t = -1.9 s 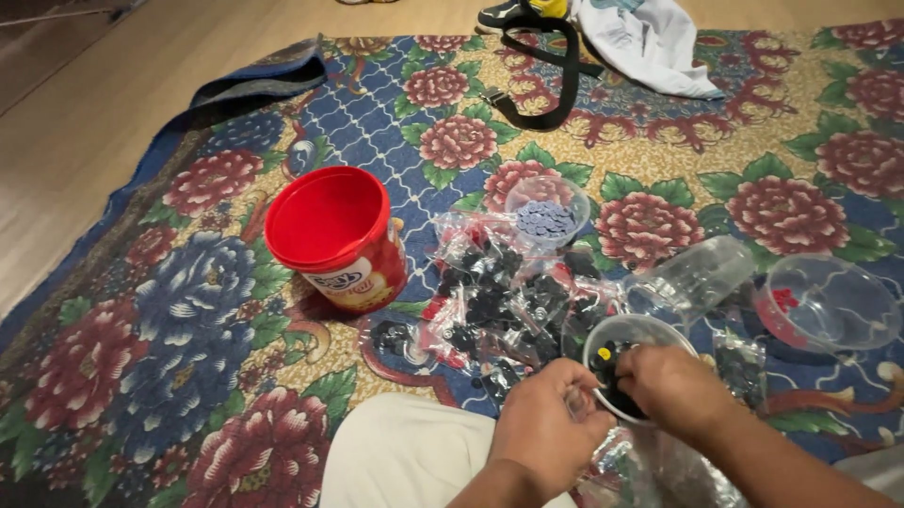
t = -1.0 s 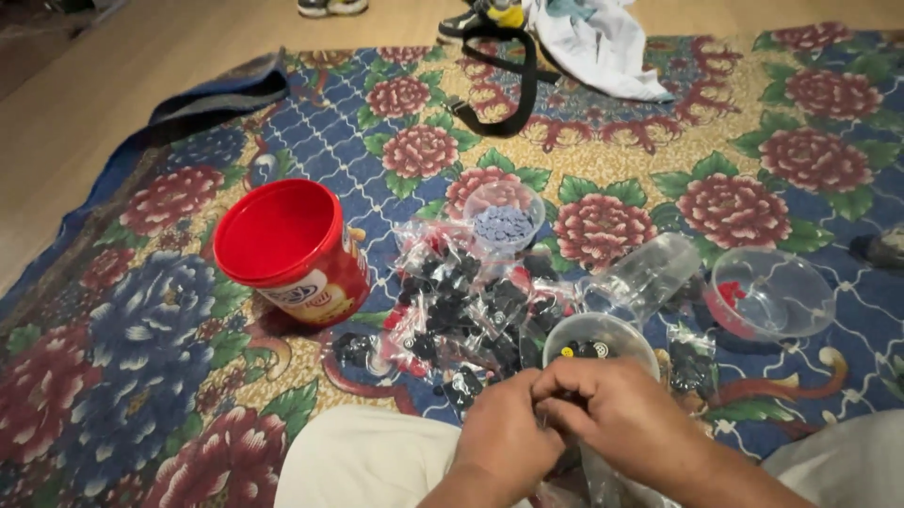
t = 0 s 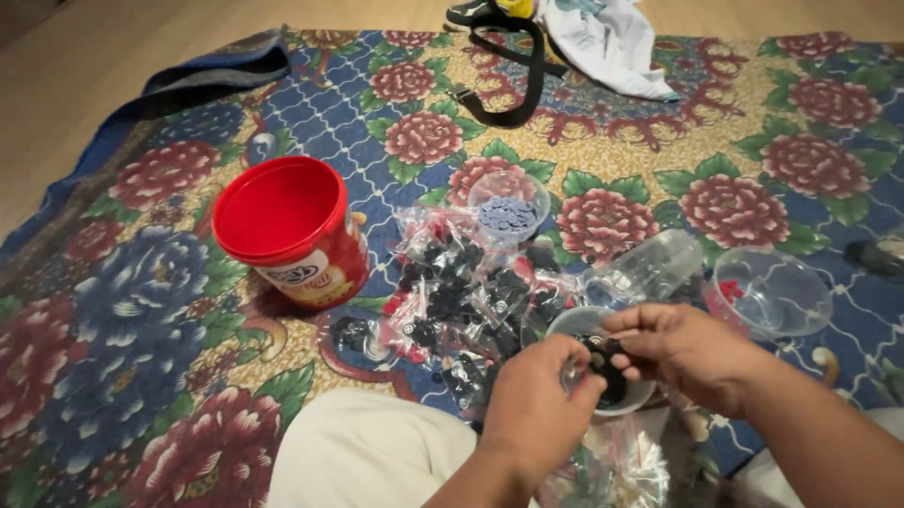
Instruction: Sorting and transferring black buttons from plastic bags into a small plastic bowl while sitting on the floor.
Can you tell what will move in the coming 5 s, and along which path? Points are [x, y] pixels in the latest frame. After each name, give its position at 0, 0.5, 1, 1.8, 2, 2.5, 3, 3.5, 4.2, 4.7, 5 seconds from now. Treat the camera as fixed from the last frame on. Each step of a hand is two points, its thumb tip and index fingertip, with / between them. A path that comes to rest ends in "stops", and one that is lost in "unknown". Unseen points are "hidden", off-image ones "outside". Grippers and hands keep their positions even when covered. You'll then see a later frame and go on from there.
small clear zip bag of black buttons: [572, 375] [557, 391] [556, 390] [569, 437] [547, 379] [558, 385] [560, 387] [550, 373] [552, 376] [566, 423] [558, 382]
left hand: [595, 381]/[584, 371] [581, 396]/[573, 392] [576, 402]/[569, 389] [566, 411]/[565, 403] [570, 394]/[562, 380] [569, 393]/[571, 378] [555, 377]/[560, 386] [570, 376]/[565, 374] [566, 383]/[563, 381] [559, 396]/[559, 397] [581, 389]/[561, 401]
right hand: [620, 343]/[606, 330] [628, 342]/[614, 329] [593, 363]/[581, 362] [560, 391]/[561, 403] [581, 377]/[555, 390] [554, 376]/[561, 369] [560, 373]/[556, 373] [608, 392]/[605, 400] [591, 363]/[574, 352] [559, 376]/[548, 381] [570, 353]/[561, 362]

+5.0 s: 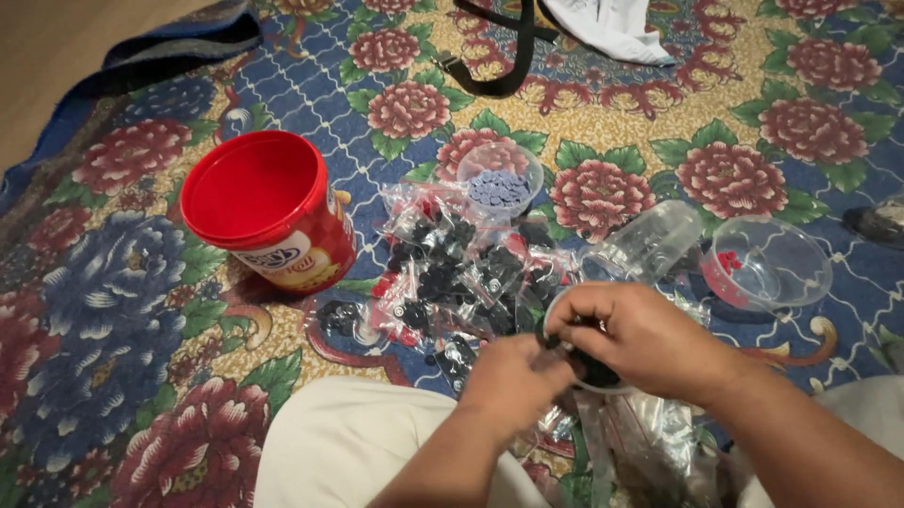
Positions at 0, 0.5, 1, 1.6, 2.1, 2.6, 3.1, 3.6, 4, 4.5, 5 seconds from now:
small clear zip bag of black buttons: [551, 364] [560, 420] [554, 421] [539, 363] [547, 365] [541, 363] [543, 365] [554, 413] [542, 370] [545, 377] [555, 422]
left hand: [575, 370]/[555, 383] [573, 395]/[560, 392] [544, 385]/[553, 364] [563, 378]/[551, 374] [565, 381]/[550, 379] [572, 373]/[556, 371] [571, 377]/[555, 376] [559, 394]/[554, 387] [569, 379]/[551, 384] [563, 391]/[552, 386] [544, 395]/[540, 398]
right hand: [563, 334]/[554, 343] [547, 367]/[548, 378] [551, 370]/[543, 365] [620, 355]/[618, 358] [563, 353]/[560, 357] [630, 304]/[614, 299] [602, 343]/[596, 342] [545, 378]/[554, 383] [600, 371]/[606, 364] [550, 368]/[555, 370] [540, 382]/[559, 402]

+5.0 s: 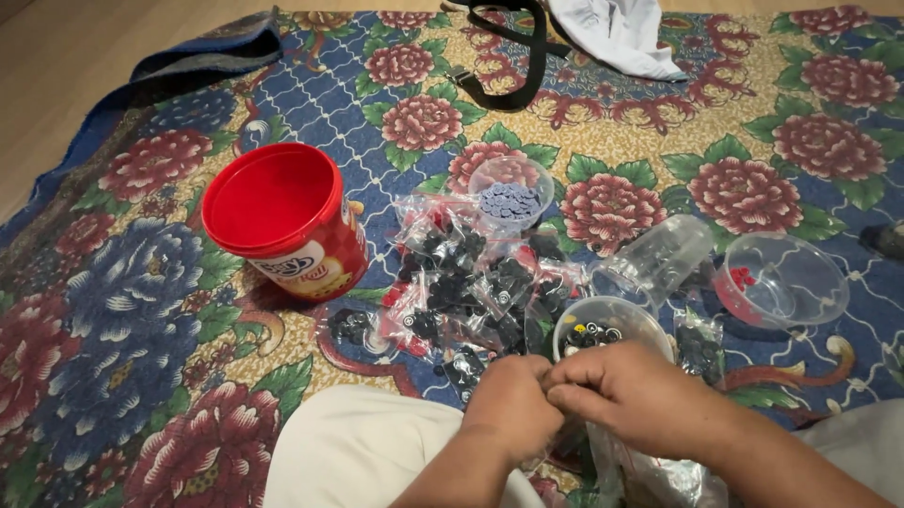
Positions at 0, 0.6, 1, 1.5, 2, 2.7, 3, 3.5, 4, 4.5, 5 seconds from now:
small clear zip bag of black buttons: [565, 435] [552, 369] [546, 365] [538, 365] [542, 371] [550, 374] [545, 372] [553, 380] [548, 375] [548, 378] [561, 436]
left hand: [555, 407]/[551, 410] [577, 377]/[578, 373] [571, 376]/[569, 361] [570, 363]/[567, 363] [574, 376]/[569, 373] [577, 395]/[561, 390] [568, 382]/[563, 376] [573, 393]/[558, 391] [567, 388]/[559, 389] [570, 393]/[562, 392] [559, 408]/[565, 398]
right hand: [551, 394]/[570, 414] [577, 360]/[562, 368] [637, 325]/[625, 326] [628, 354]/[601, 357] [600, 356]/[598, 350] [573, 351]/[556, 357] [583, 348]/[583, 343] [563, 366]/[565, 372] [600, 343]/[590, 341] [589, 348]/[584, 342] [548, 384]/[540, 390]

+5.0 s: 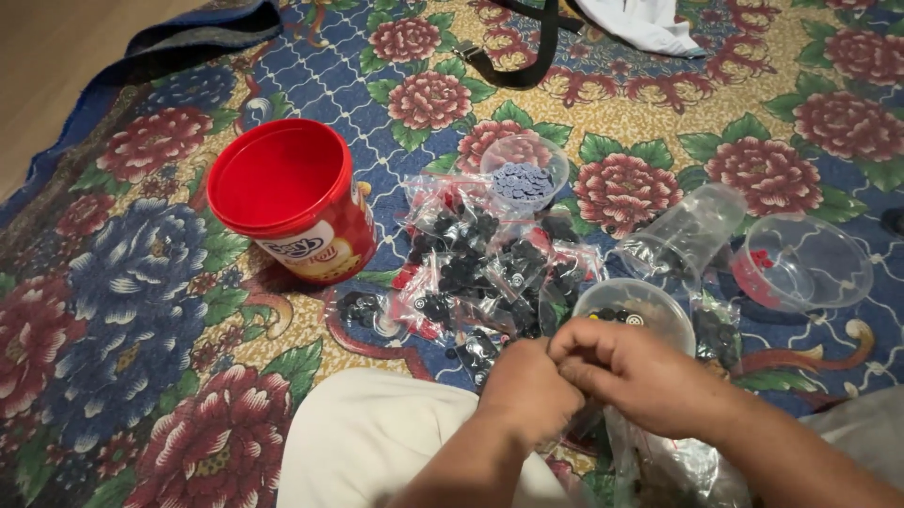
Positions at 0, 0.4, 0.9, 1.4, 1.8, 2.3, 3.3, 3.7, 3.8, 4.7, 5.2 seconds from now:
small clear zip bag of black buttons: [576, 418] [556, 347] [549, 341] [552, 342] [562, 355] [568, 359] [561, 364] [567, 366] [568, 376] [557, 358] [565, 364]
stack of clear plastic cups: [684, 236] [684, 236] [684, 236] [684, 236] [684, 236] [699, 241] [705, 245] stops
left hand: [575, 390]/[579, 380] [570, 346]/[570, 346] [562, 341]/[568, 330] [573, 336]/[572, 331] [585, 368]/[570, 370] [589, 378]/[570, 380] [581, 369]/[576, 374] [586, 377]/[568, 387] [571, 388]/[566, 394] [564, 368]/[579, 362] [572, 375]/[569, 381]
right hand: [563, 366]/[555, 371] [612, 340]/[593, 338] [668, 305]/[649, 301] [608, 361]/[606, 356] [629, 326]/[630, 322] [621, 329]/[619, 323] [634, 368]/[638, 358] [602, 342]/[599, 347] [577, 368]/[582, 378] [584, 339]/[581, 327] [607, 323]/[603, 331]

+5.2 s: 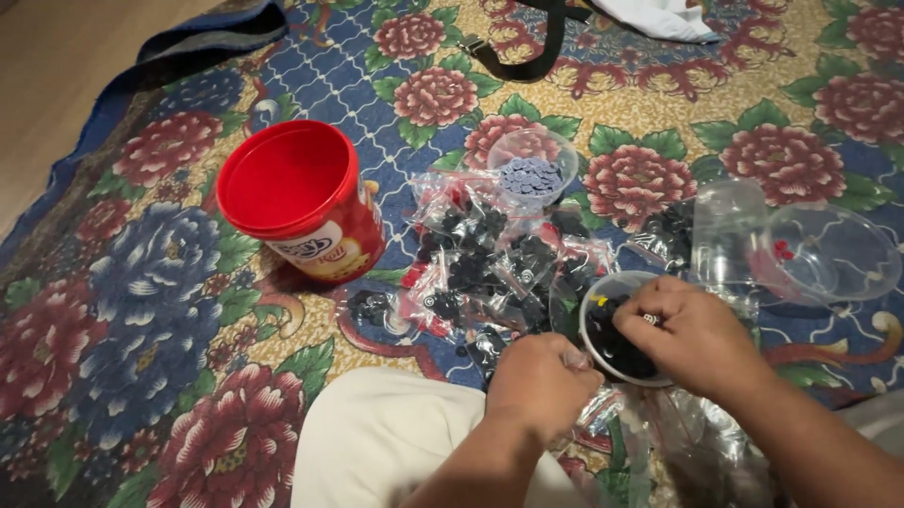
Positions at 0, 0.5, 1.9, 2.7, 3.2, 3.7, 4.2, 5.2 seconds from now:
small clear zip bag of black buttons: [576, 361] [586, 404] [560, 348] [570, 382] [580, 364] [591, 375] [610, 410] [601, 374]
left hand: [584, 372]/[581, 378] [574, 367]/[582, 360] [577, 345]/[582, 339] [579, 342]/[583, 335] [570, 325]/[575, 311] [593, 344]/[590, 346] [626, 378]/[620, 360] [595, 346]/[600, 350]
right hand: [620, 318]/[615, 327] [573, 359]/[566, 374] [631, 386]/[613, 386] [617, 411]/[595, 379] [606, 348]/[586, 343] [580, 369]/[585, 364] [630, 383]/[649, 409] [626, 355]/[615, 363]

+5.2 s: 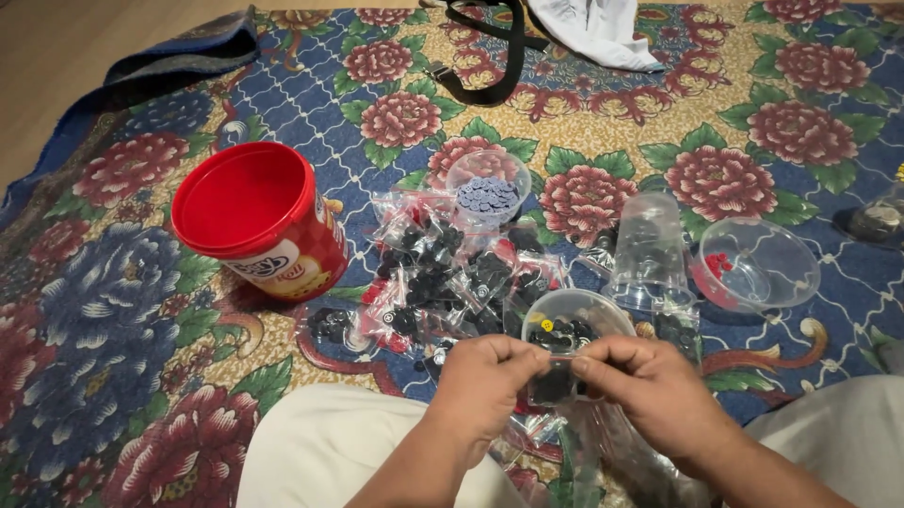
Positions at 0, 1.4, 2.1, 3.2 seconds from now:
small clear zip bag of black buttons: [552, 384] [554, 401] [551, 404] [537, 414]
left hand: [546, 357]/[551, 360] [563, 374]/[561, 380] [571, 373]/[566, 389] [538, 334]/[544, 344]
right hand: [575, 365]/[566, 373] [576, 369]/[578, 392] [693, 307]/[689, 291] [633, 413]/[626, 388]

